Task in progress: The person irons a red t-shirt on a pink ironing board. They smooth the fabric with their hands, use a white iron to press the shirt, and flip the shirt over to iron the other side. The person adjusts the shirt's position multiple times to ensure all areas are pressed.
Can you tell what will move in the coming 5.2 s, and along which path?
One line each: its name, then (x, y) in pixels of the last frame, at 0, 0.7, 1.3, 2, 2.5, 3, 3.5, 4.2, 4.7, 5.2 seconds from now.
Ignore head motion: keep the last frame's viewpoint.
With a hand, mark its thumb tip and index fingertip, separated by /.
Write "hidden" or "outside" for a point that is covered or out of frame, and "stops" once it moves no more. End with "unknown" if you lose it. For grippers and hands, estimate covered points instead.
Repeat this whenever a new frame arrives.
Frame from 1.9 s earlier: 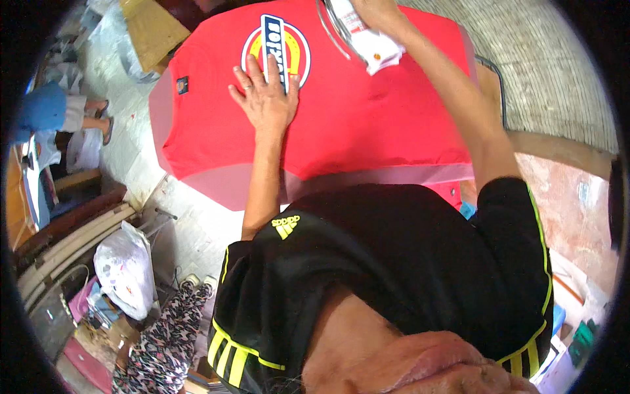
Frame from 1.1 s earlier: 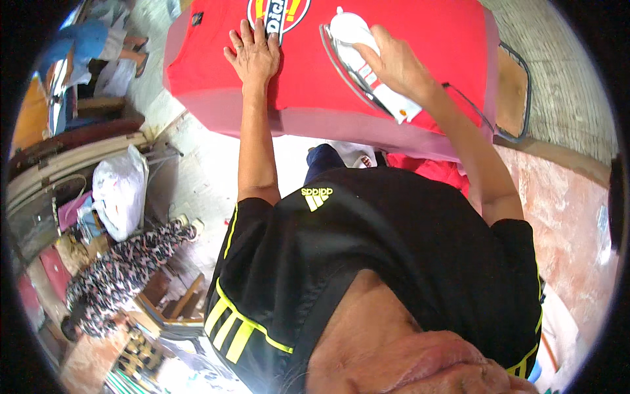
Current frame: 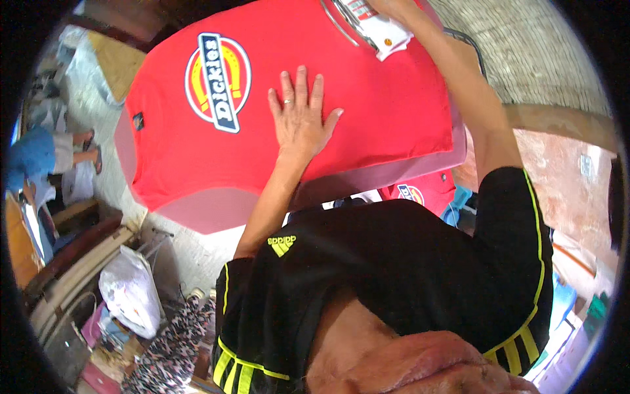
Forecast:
white iron: (370, 22) (449, 96) (417, 139) (413, 150) (312, 191) (382, 113) (430, 123) (450, 93) (436, 158) (490, 112)
left hand: (336, 108)/(315, 75) (409, 169)/(415, 139) (310, 147)/(281, 127) (275, 162)/(245, 151) (238, 186)/(219, 172) (277, 129)/(244, 113) (376, 130)/(361, 88) (388, 155)/(383, 98) (371, 130)/(373, 91) (413, 99)/(423, 88)
right hand: outside (443, 38)/(443, 36) (392, 93)/(393, 78) (417, 132)/(414, 113) (296, 182)/(297, 156) (371, 72)/(379, 64) (434, 109)/(440, 97) (445, 36)/(450, 40) (442, 155)/(447, 150) (497, 93)/(495, 99)

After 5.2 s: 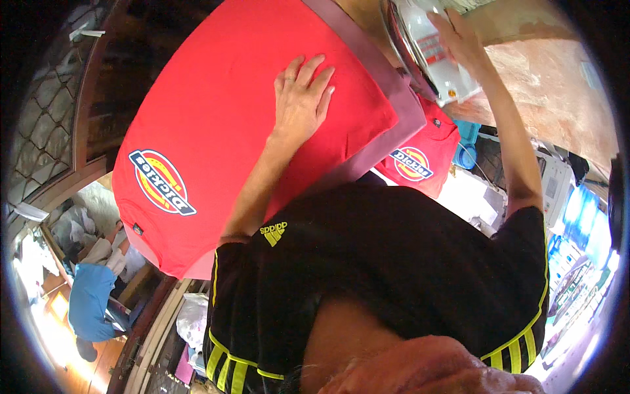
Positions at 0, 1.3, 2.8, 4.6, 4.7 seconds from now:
white iron: (429, 51) (403, 20) stops
red Dickies t-shirt: (236, 123) (249, 150) (227, 144) (224, 161) (224, 161)
left hand: (329, 90)/(332, 71) (304, 56)/(301, 40) (293, 185)/(262, 169) (297, 138)/(281, 112) (297, 149)/(280, 124)
right hand: (432, 19)/(437, 26) (341, 82)/(338, 79) (389, 89)/(390, 74) (301, 110)/(299, 76) (313, 106)/(312, 73)

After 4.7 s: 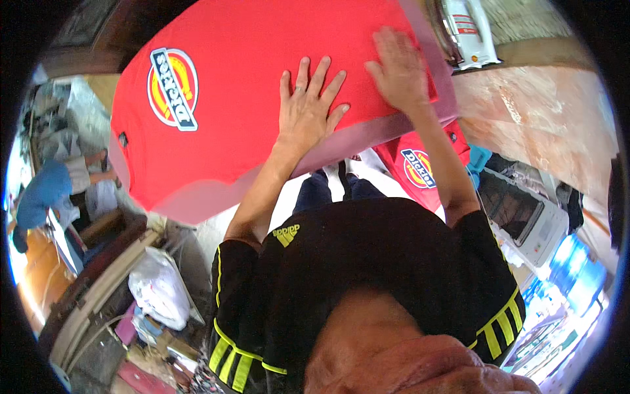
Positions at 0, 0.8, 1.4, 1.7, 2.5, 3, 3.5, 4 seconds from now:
red Dickies t-shirt: (258, 79) (254, 72) (261, 70) (283, 107) (276, 91) (253, 96) (260, 93) (335, 73)
left hand: (337, 96)/(332, 64) (159, 155)/(136, 190) (153, 172)/(133, 186) (173, 214)/(149, 225) (131, 133)/(117, 143) (129, 120)/(127, 126) (122, 125)/(116, 125) (317, 18)/outside
right hand: (365, 64)/(377, 36) (414, 72)/(424, 60) (451, 77)/(443, 56) (472, 125)/(465, 100) (297, 37)/(293, 27) (191, 37)/(187, 39) (185, 40)/(174, 35) (382, 104)/(387, 93)

